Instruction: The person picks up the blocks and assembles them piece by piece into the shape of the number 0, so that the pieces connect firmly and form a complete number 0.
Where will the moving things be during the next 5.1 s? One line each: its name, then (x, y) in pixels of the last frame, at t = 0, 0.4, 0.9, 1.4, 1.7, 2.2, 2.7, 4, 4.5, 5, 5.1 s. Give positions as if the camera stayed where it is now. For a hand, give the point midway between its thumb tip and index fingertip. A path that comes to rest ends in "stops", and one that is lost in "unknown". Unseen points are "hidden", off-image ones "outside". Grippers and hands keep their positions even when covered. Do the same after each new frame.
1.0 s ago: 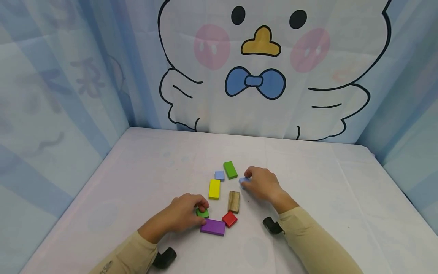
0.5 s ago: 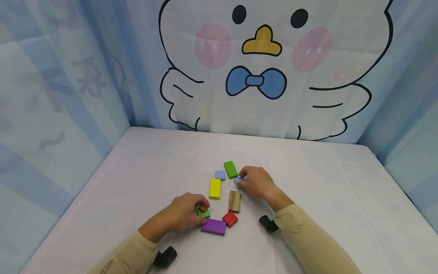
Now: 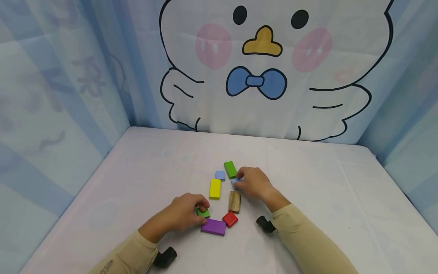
right hand: (237, 180) (235, 181) (234, 182) (235, 182) (235, 182) (235, 182) (235, 183) (231, 200) (231, 206) stops

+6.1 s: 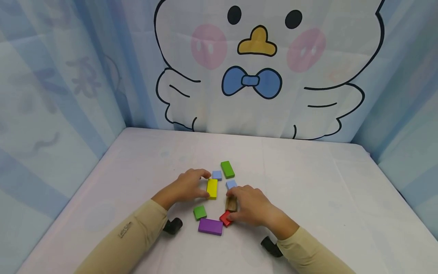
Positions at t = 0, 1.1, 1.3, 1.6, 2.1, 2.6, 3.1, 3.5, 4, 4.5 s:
yellow rectangular block: (212, 189) (207, 191) (207, 194) (207, 195) (207, 195) (204, 194) stops
left hand: (212, 185) (208, 189) (207, 191) (208, 191) (208, 193) (206, 193) stops

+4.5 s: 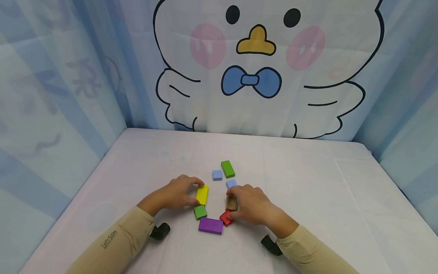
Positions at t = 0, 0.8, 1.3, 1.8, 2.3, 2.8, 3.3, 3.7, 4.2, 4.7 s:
left hand: (204, 194) (203, 192) (204, 193) (204, 193) (209, 183) (212, 173) (216, 174) (216, 174) (213, 174) (211, 174)

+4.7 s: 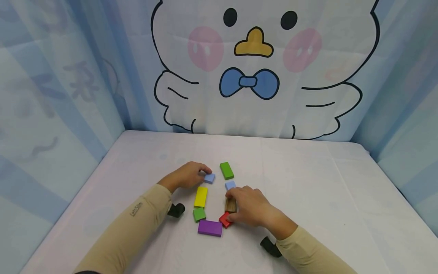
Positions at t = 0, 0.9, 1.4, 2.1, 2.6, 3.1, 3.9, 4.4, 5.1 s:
left hand: (210, 176) (213, 176) (212, 177) (210, 179) (210, 180) (210, 180) (218, 170) (224, 166) (228, 167)

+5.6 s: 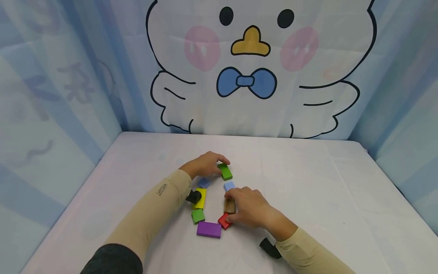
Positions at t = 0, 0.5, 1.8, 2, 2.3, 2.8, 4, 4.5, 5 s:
long green rectangular block: (225, 171) (225, 172) (218, 174) (218, 175) (217, 177) stops
left hand: (227, 169) (224, 169) (220, 173) (219, 174) (219, 176) stops

